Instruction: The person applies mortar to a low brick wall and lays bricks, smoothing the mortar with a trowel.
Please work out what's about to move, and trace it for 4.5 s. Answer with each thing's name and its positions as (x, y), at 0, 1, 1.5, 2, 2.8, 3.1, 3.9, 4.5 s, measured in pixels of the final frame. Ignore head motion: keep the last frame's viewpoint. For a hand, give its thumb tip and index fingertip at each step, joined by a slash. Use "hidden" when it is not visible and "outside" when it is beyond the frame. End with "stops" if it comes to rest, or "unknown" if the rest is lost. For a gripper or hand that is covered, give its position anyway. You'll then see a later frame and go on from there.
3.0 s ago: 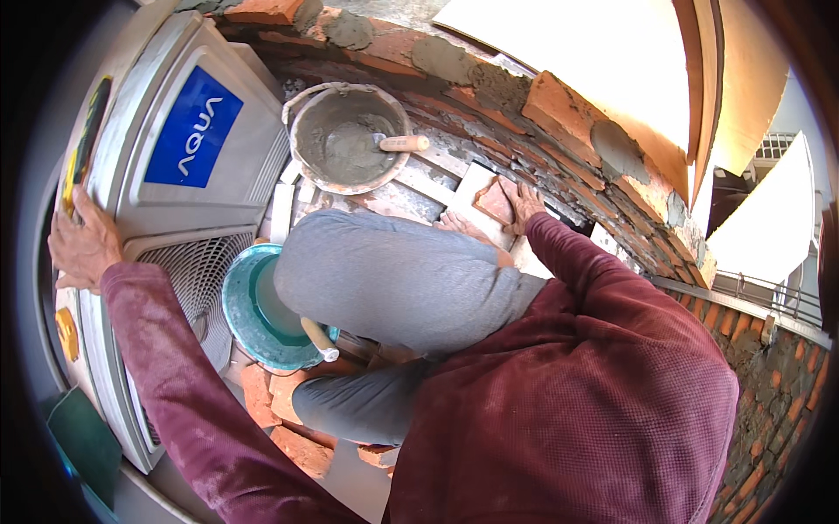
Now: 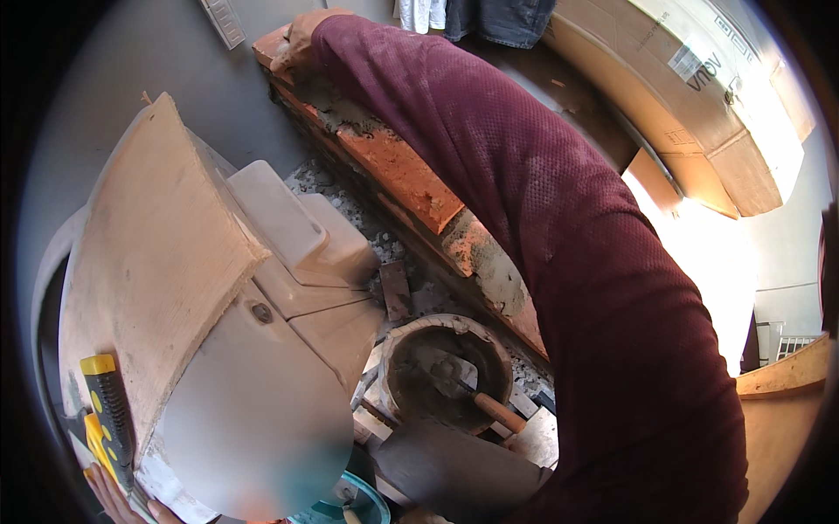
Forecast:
short broken brick piece: (279, 51) (299, 68) (297, 59) (295, 49) (295, 49) (295, 49) hidden hidden
pointed trowel with wooden handle: (464, 386) (464, 386) (464, 386) (507, 409) (314, 9) outside (508, 404) (472, 402)
right hand: (304, 77)/(305, 57) (288, 17)/(298, 12) (490, 386)/(500, 367) (576, 435)/(570, 411) (340, 44)/(343, 30) (335, 33)/(338, 26) (563, 432)/(564, 417) (535, 453)/(534, 416)

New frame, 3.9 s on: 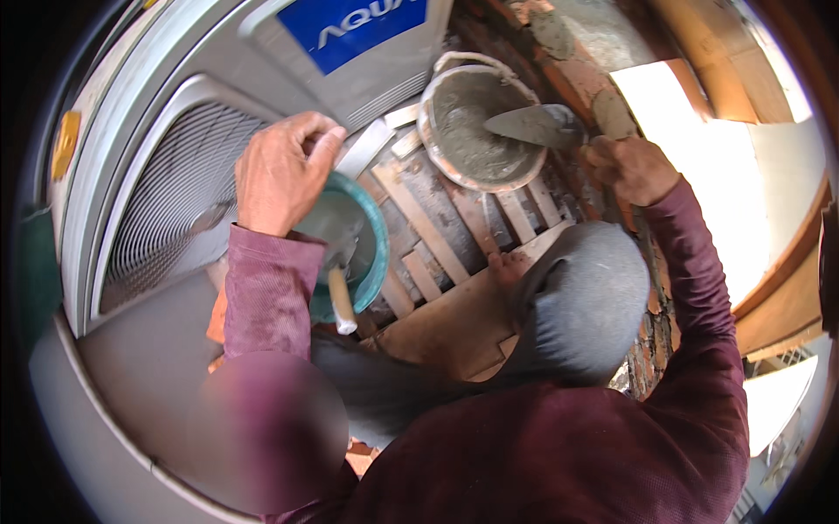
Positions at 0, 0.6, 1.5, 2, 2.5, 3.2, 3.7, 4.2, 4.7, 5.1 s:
pointed trowel with wooden handle: (551, 127) (521, 89) (563, 116) (603, 110) (606, 131) (613, 142) (590, 138) (579, 135) (557, 132) (505, 122)
teal water bucket: (338, 246) (338, 246) (338, 246) (314, 239) (338, 235) (401, 186) (418, 176) (425, 171) (409, 178) (350, 217)
trowel with pale white-tipped handle: (341, 296) (341, 296) (327, 277) (477, 196) stops
left hand: (331, 139)/(319, 134) (299, 298)/(287, 286) (334, 285)/(326, 285) (279, 287)/(280, 281) (294, 293)/(289, 278) (329, 244)/(335, 242) (344, 219)/(347, 215) (351, 209)/(349, 204) (334, 224)/(336, 217) (296, 270)/(300, 257)
right hand: (604, 173)/(604, 159) (584, 147)/(579, 128) (578, 197)/(582, 174) (570, 186)/(578, 174) (577, 208)/(587, 197) (592, 222)/(599, 213) (586, 222)/(592, 213) (584, 216)/(588, 203) (580, 211)/(584, 200) (532, 158)/(534, 155)

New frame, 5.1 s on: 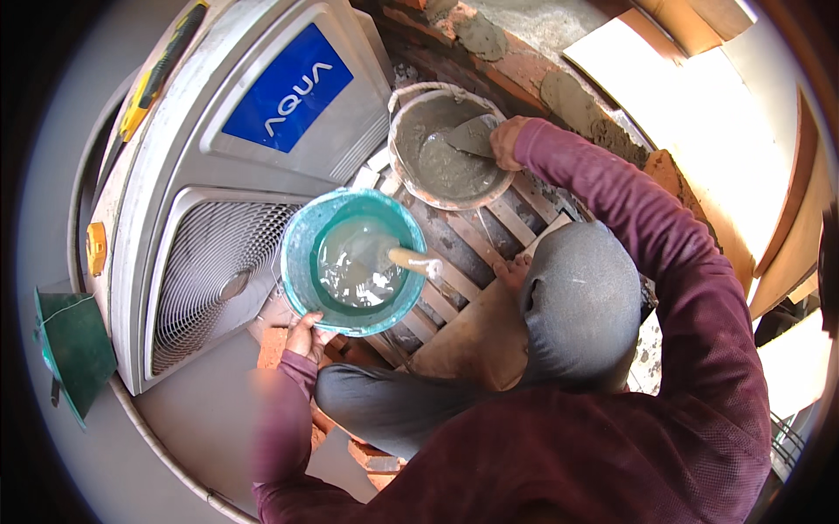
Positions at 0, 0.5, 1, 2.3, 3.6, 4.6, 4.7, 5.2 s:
pointed trowel with wooden handle: (475, 136) (476, 144) (469, 150) (481, 202) (485, 146) (484, 208) (464, 193) (480, 168)
teal water bucket: (354, 262) (340, 275) (329, 278) stops
beige mortar bucket: (451, 147) (451, 147) (451, 147) (460, 170) (477, 162) (470, 167) (470, 168) (475, 162)
left hand: (317, 317)/(319, 305) (308, 311)/(299, 306) (315, 223)/(313, 209) (406, 174)/(403, 168) (435, 162)/(420, 149) (425, 169)/(414, 159) (422, 169)/(413, 161) (430, 163)/(417, 151)
right hand: (508, 165)/(511, 161) (498, 184)/(497, 176) (505, 164)/(492, 163) (488, 215)/(495, 218) (540, 162)/(530, 139) (488, 212)/(489, 215) (482, 199)/(478, 203) (510, 187)/(513, 184)

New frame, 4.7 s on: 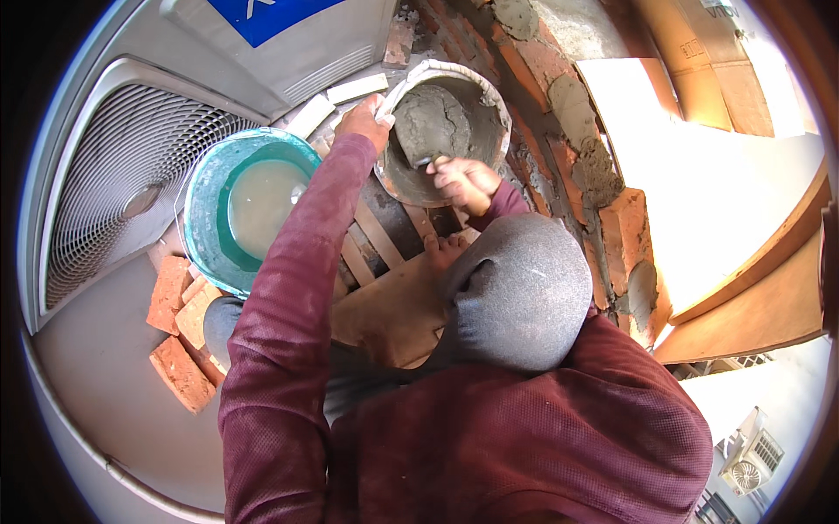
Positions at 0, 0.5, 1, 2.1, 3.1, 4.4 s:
pointed trowel with wooden handle: (425, 157) (448, 138) (450, 123) (474, 146) (474, 120) outside
beige mortar bucket: (440, 134) (447, 130) (449, 132) (446, 132) (433, 103) (433, 103)
left hand: (389, 119)/(382, 107) (400, 115)/(389, 99) (405, 119)/(394, 99) (404, 118)/(392, 104) (270, 2)/outside unknown
right hand: (441, 169)/(436, 172) (472, 167)/(475, 165) (472, 139)/(483, 158) (492, 182)/(496, 172) (496, 190)/(498, 182) outside

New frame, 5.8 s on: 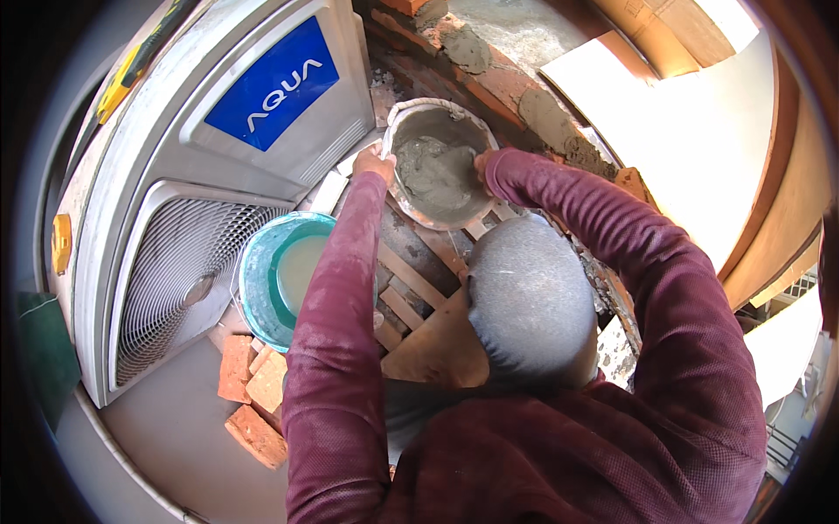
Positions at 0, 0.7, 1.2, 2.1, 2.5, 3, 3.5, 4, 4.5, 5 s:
pointed trowel with wooden handle: (459, 165) (446, 197) (442, 39) outside outside outside outside outside outside outside
beige mortar bucket: (440, 162) (435, 169) (420, 147) stops
left hand: (389, 158)/(377, 147) (388, 169)/(382, 158) (111, 127)/(78, 120) (99, 134)/(82, 138) (102, 134)/(89, 136) (107, 132)/(92, 134) (113, 132)/(96, 130) stops
right hand: (491, 191)/(485, 184) (465, 230)/(462, 227) (483, 92)/(486, 91) (423, 15)/(435, 25) (363, 13)/(371, 14) (376, 24)/(385, 22) outside outside outside (389, 24)/(391, 36)

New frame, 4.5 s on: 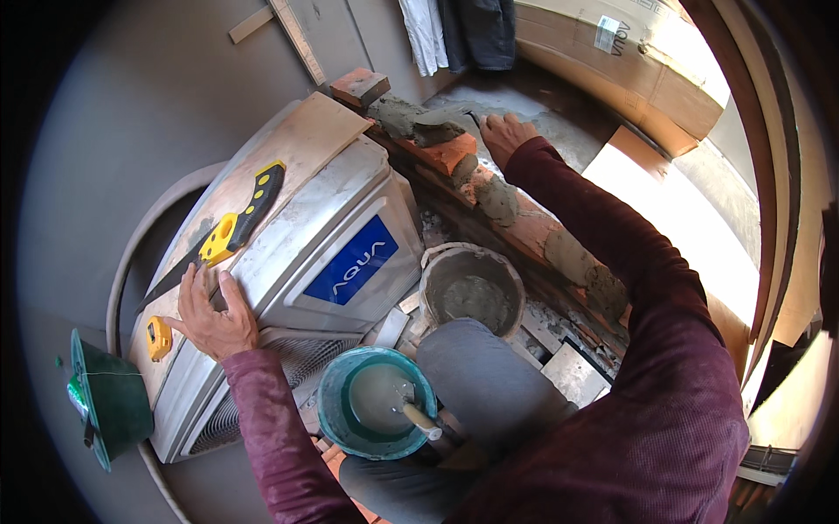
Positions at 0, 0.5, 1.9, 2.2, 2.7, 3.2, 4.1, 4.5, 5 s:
pointed trowel with wooden handle: (443, 128) (428, 150) (493, 309) stops
whole orange brick: hidden hidden outside outside (321, 515) (497, 184) (396, 103) stops
left hand: (223, 276)/(205, 265) (221, 274)/(206, 265) outside outside outside (201, 361)/(167, 341) (182, 327)/(157, 321) stops
right hand: (495, 135)/(493, 126) (436, 183)/(438, 192) outside outside outside/(331, 503) (509, 213)/(482, 143) (394, 122)/(397, 97) stops

